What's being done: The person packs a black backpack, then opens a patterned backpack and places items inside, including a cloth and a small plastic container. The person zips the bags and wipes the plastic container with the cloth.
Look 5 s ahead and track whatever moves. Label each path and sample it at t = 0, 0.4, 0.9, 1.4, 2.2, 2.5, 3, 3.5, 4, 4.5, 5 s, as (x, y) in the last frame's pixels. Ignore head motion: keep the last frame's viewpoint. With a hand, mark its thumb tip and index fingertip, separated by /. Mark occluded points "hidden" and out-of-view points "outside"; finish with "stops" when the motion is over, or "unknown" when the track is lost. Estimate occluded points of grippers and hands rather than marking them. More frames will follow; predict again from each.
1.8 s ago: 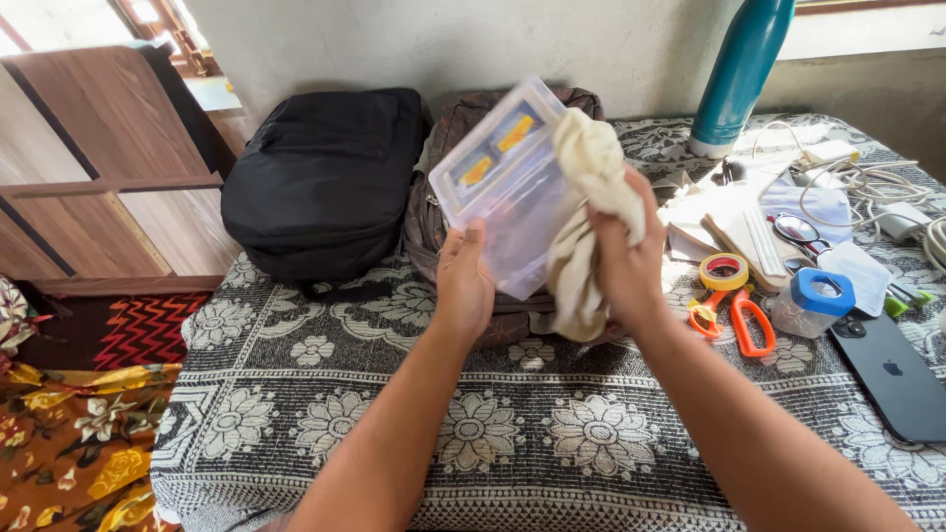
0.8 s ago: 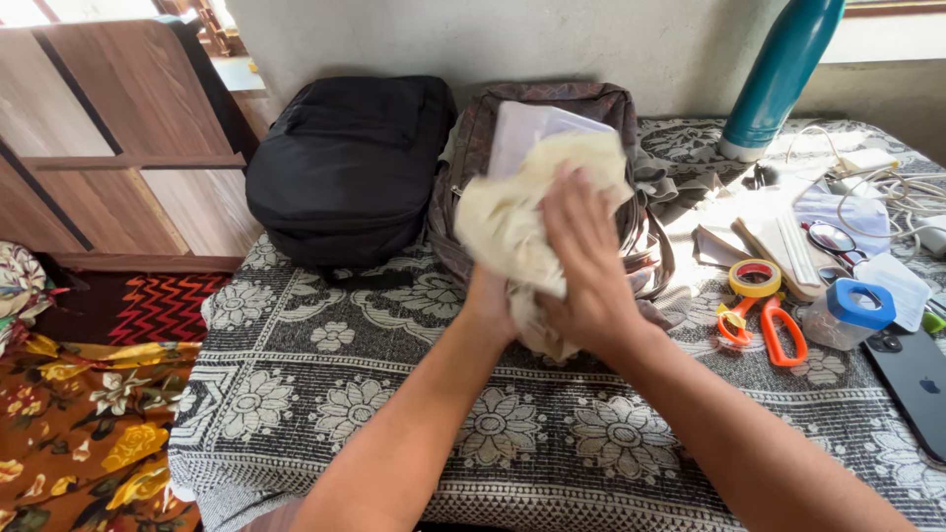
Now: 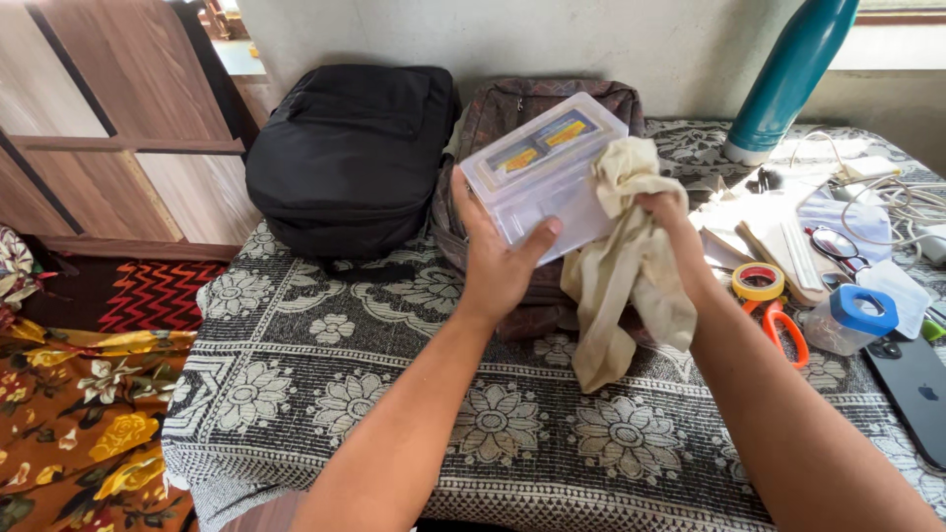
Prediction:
clear plastic container with hinged lid: (544, 177) (582, 214) (568, 229) (594, 244) (596, 222) (589, 221) (590, 230) (592, 228) (593, 232) (610, 202) (582, 229)
cream cloth: (627, 251) (689, 207) (619, 228) (661, 248) (779, 198) (658, 280) (662, 293) (668, 285) (675, 282) (635, 287) (689, 256)
left hand: (555, 225)/(464, 166) (580, 264)/(525, 180) (572, 283)/(561, 190) (586, 298)/(553, 184) (561, 247)/(522, 191) (564, 251)/(527, 195) (561, 259)/(535, 196) (558, 260)/(534, 202) (559, 243)/(553, 217) (575, 264)/(552, 196) (550, 217)/(588, 224)
right hand: (648, 197)/(628, 193) (728, 180)/(723, 164) (629, 203)/(613, 204) (681, 217)/(662, 218) (873, 147)/(886, 133) (651, 243)/(650, 200) (628, 284)/(601, 257) (613, 297)/(563, 274) (604, 288)/(576, 263) (603, 238)/(581, 224) (577, 257)/(560, 241)

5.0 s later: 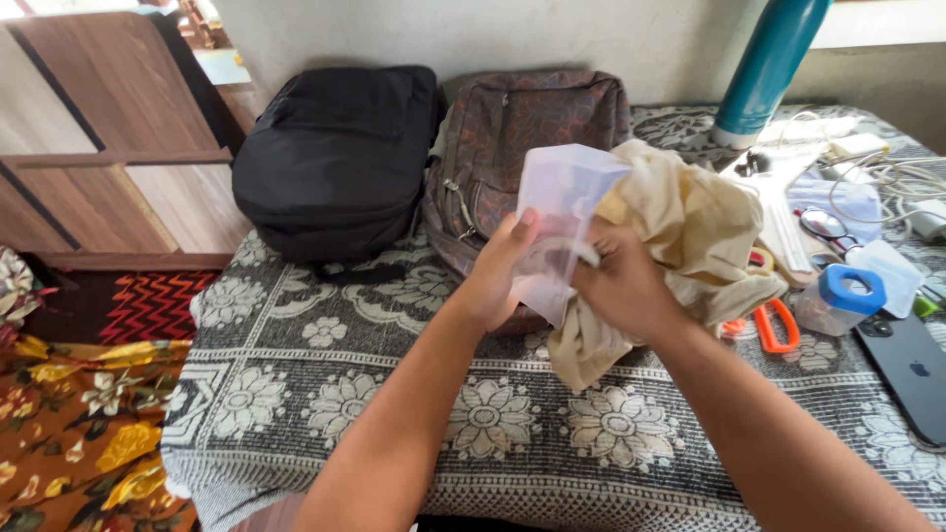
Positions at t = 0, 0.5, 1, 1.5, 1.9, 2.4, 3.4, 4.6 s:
clear plastic container with hinged lid: (562, 222) (563, 215) (530, 205) (565, 214) (555, 219) (567, 244) (560, 244) (524, 219)
cream cloth: (665, 244) (628, 259) (648, 202) (595, 248) (699, 196) (689, 287) (651, 253) (649, 221)
left hand: (528, 210)/(568, 216) (518, 209)/(555, 211) (482, 202)/(532, 205) (526, 214)/(563, 209) (508, 210)/(549, 203) (537, 224)/(549, 179) (525, 227)/(547, 176) (463, 211)/(513, 183)
right hand: (556, 249)/(539, 234) (572, 249)/(559, 247) (680, 168)/(645, 151) (606, 192)/(586, 182) (765, 157)/(775, 115) (587, 231)/(576, 209) (558, 304)/(531, 287) (678, 171)/(685, 140)

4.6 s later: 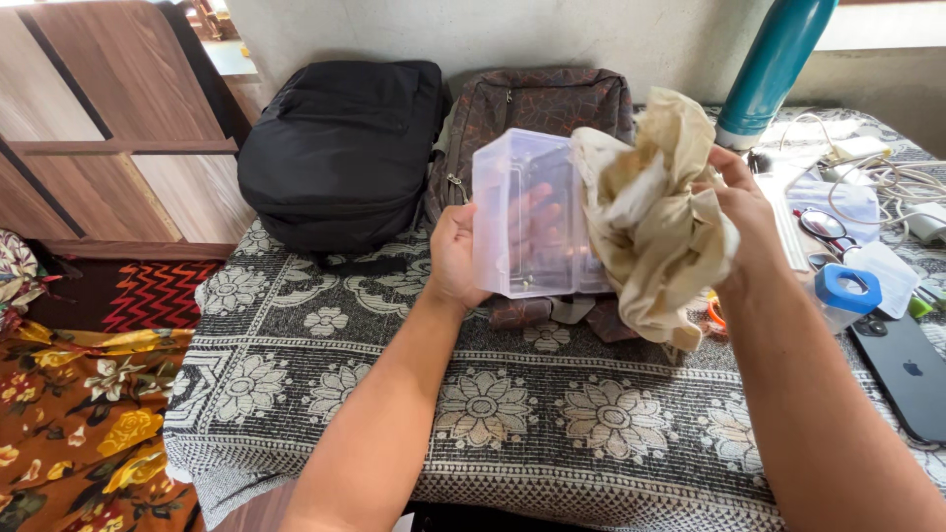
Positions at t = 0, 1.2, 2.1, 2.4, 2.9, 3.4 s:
clear plastic container with hinged lid: (532, 214) (519, 199) (537, 209) (541, 203) (537, 209) (547, 210)
cream cloth: (658, 219) (694, 165) (531, 275) (537, 255) (542, 270) (568, 262)
left hand: (472, 205)/(522, 178) (444, 179)/(483, 166) (465, 191)/(510, 183) (481, 192)/(532, 200) (485, 187)/(542, 203) (485, 190)/(526, 176)
right hand: (688, 168)/(696, 137) (733, 149)/(738, 132) (533, 268)/(508, 242) (545, 236)/(532, 197) (540, 276)/(509, 247) (571, 266)/(562, 237)

